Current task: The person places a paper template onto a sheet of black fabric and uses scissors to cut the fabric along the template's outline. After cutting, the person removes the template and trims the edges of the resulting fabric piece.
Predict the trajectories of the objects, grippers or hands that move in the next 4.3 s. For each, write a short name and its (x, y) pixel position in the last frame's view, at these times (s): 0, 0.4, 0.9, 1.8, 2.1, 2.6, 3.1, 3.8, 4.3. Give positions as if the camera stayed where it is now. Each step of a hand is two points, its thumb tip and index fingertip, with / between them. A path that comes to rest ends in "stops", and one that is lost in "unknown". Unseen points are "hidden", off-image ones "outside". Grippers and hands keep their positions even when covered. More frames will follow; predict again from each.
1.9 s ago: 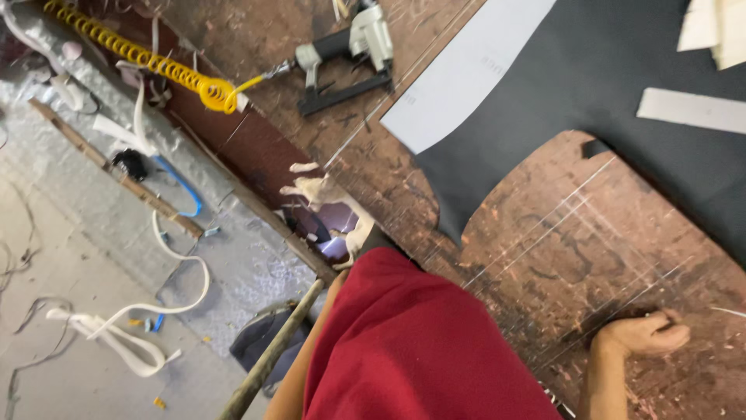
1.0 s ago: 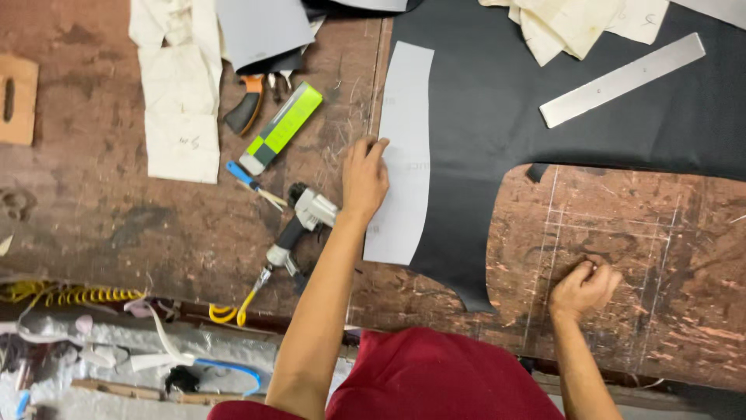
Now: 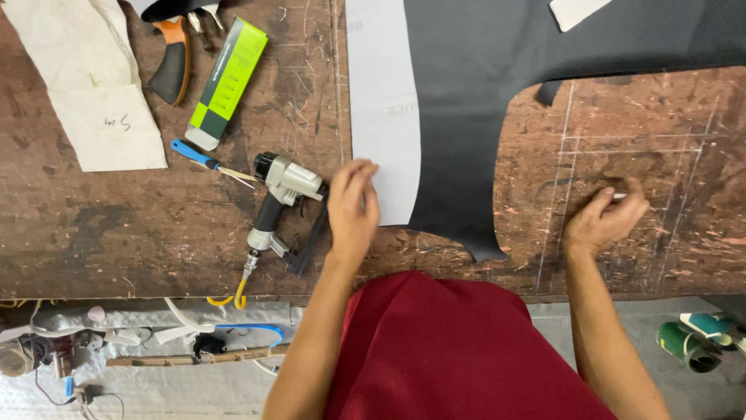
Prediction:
left hand: (371, 183)/(376, 169) (461, 270)/(463, 260) (454, 303)/(451, 293) (466, 180)/(465, 153) (459, 174)/(455, 146) (457, 164)/(455, 132) (428, 189)/(419, 162) (432, 182)/(424, 157) (436, 176)/(426, 149)
right hand: (608, 190)/(626, 180) (591, 169)/(596, 160) (560, 137)/(567, 125) (627, 163)/(639, 149) (623, 159)/(640, 144) (607, 160)/(623, 150) (582, 171)/(582, 169) (583, 163)/(582, 158) (596, 150)/(592, 147)

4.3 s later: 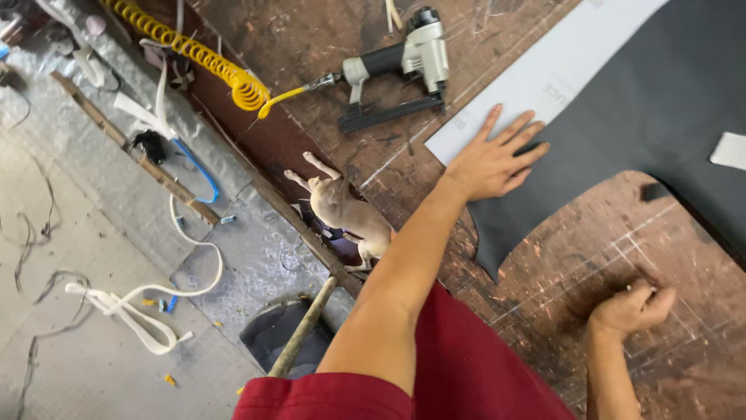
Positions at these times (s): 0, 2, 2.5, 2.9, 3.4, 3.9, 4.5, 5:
small cream paper template: hidden hidden (666, 303) (658, 311) (687, 370) (667, 337) (663, 328) (675, 338)
left hand: (523, 172)/(540, 145) (530, 261)/(547, 250) (573, 278)/(598, 248) (553, 287)/(594, 243) (583, 296)/(633, 294) (591, 265)/(596, 244) (582, 260)/(616, 245) (553, 283)/(605, 253)

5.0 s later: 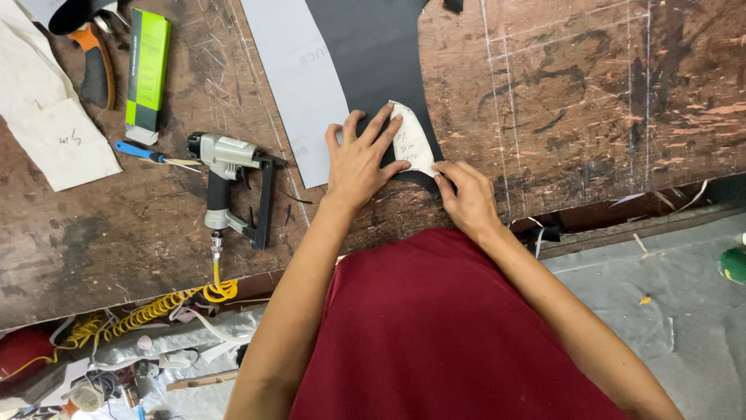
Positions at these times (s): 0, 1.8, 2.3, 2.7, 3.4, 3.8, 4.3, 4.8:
small cream paper template: (411, 140) hidden (412, 148) (408, 160) (397, 152) (400, 152) (406, 154) (405, 146)
silver combination wrench: hidden outside hidden hidden (451, 98) (463, 108) stops
right hand: (439, 177)/(436, 165) outside unknown

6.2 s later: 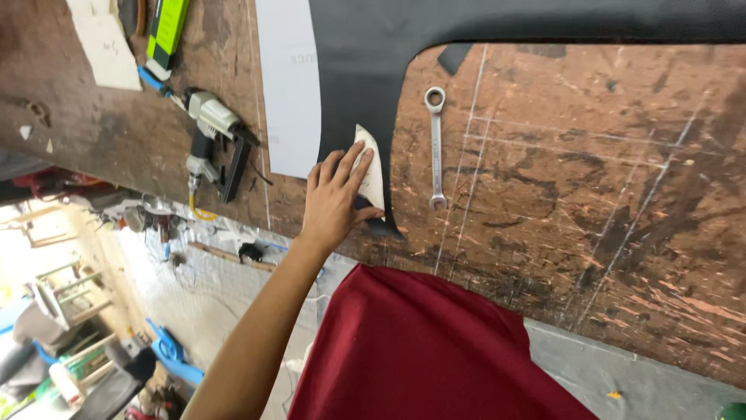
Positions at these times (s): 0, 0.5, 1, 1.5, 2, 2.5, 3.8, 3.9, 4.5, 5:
small cream paper template: (371, 170) (373, 169) (386, 169) (383, 175) (383, 179) (386, 179) (385, 179) (386, 179) (383, 181) (378, 180)
large black scissors: hidden hidden hidden (442, 310) (435, 319) (417, 309) (423, 299) (423, 299) (433, 292) (444, 284)
left hand: (380, 215)/(368, 149) (382, 215)/(372, 150) (393, 216)/(382, 151) (392, 224)/(379, 157) (391, 224)/(377, 158) (396, 225)/(383, 160) (395, 228)/(379, 160) (394, 228)/(379, 160) (390, 228)/(376, 163) (383, 228)/(371, 162)

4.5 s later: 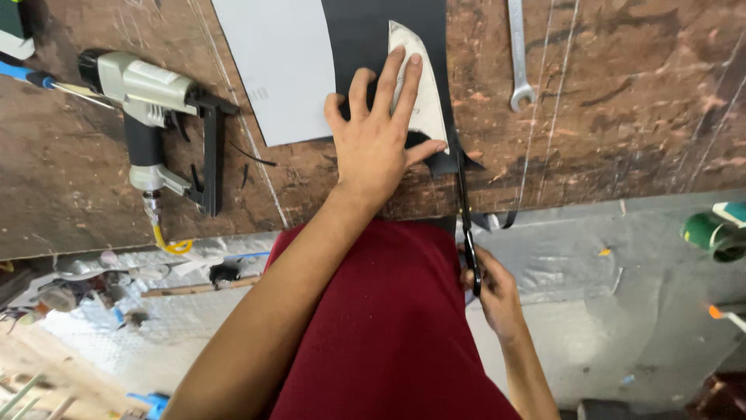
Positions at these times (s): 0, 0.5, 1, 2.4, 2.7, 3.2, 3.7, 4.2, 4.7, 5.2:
small cream paper template: (421, 85) (414, 85) (413, 87) (414, 90) (411, 87) (410, 84) (405, 82) (407, 83) (413, 81) (419, 89)
large black scissors: (465, 212) (468, 202) (467, 190) (487, 141) (492, 123) (499, 79) (517, 29) (522, 16) (545, 172) (518, 220)
left hand: (439, 147)/(412, 58) (432, 149)/(405, 60) (430, 149)/(403, 60) (431, 154)/(404, 66) (429, 151)/(401, 63) (430, 152)/(397, 62) (426, 150)/(394, 64) (432, 150)/(396, 65) (399, 101)/(399, 58) (422, 122)/(412, 39)
right hand: (465, 270)/(462, 247) (468, 260)/(465, 237) (468, 250)/(465, 227) (500, 206)/(494, 184) (518, 185)/(508, 165) (544, 138)/(531, 117) (594, 72)/(576, 49) (608, 49)/(594, 28) (596, 227)/(580, 204) (551, 274)/(534, 255)

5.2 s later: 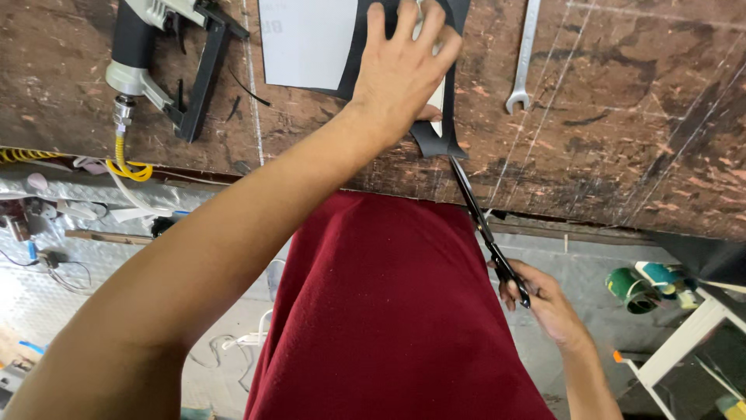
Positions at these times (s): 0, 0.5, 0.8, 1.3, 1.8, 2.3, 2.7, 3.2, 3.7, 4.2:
small cream paper template: (436, 79) (437, 78) (435, 77) (432, 80) (432, 76) (428, 71) (428, 76) (427, 83) (428, 92) (426, 92)
large black scissors: (486, 231) (481, 215) (487, 213) (488, 208) (484, 200) (475, 196) (476, 197) (472, 189) (476, 184) (493, 161)
left hand: (428, 113)/(445, 28) (431, 120)/(447, 24) (427, 118)/(445, 21) (425, 119)/(443, 19) (421, 117)/(441, 15) (425, 101)/(442, 14) (402, 69)/(450, 15) (398, 64)/(446, 11) (407, 60)/(448, 20) (391, 62)/(440, 17)
right hand: (505, 284)/(493, 266) (500, 268)/(489, 247) (513, 265)/(504, 242) (521, 259)/(511, 234) (516, 250)/(506, 224) (504, 248)/(495, 223) (504, 249)/(494, 222) (500, 242)/(492, 218) (515, 233)/(504, 208) (558, 191)/(538, 174)

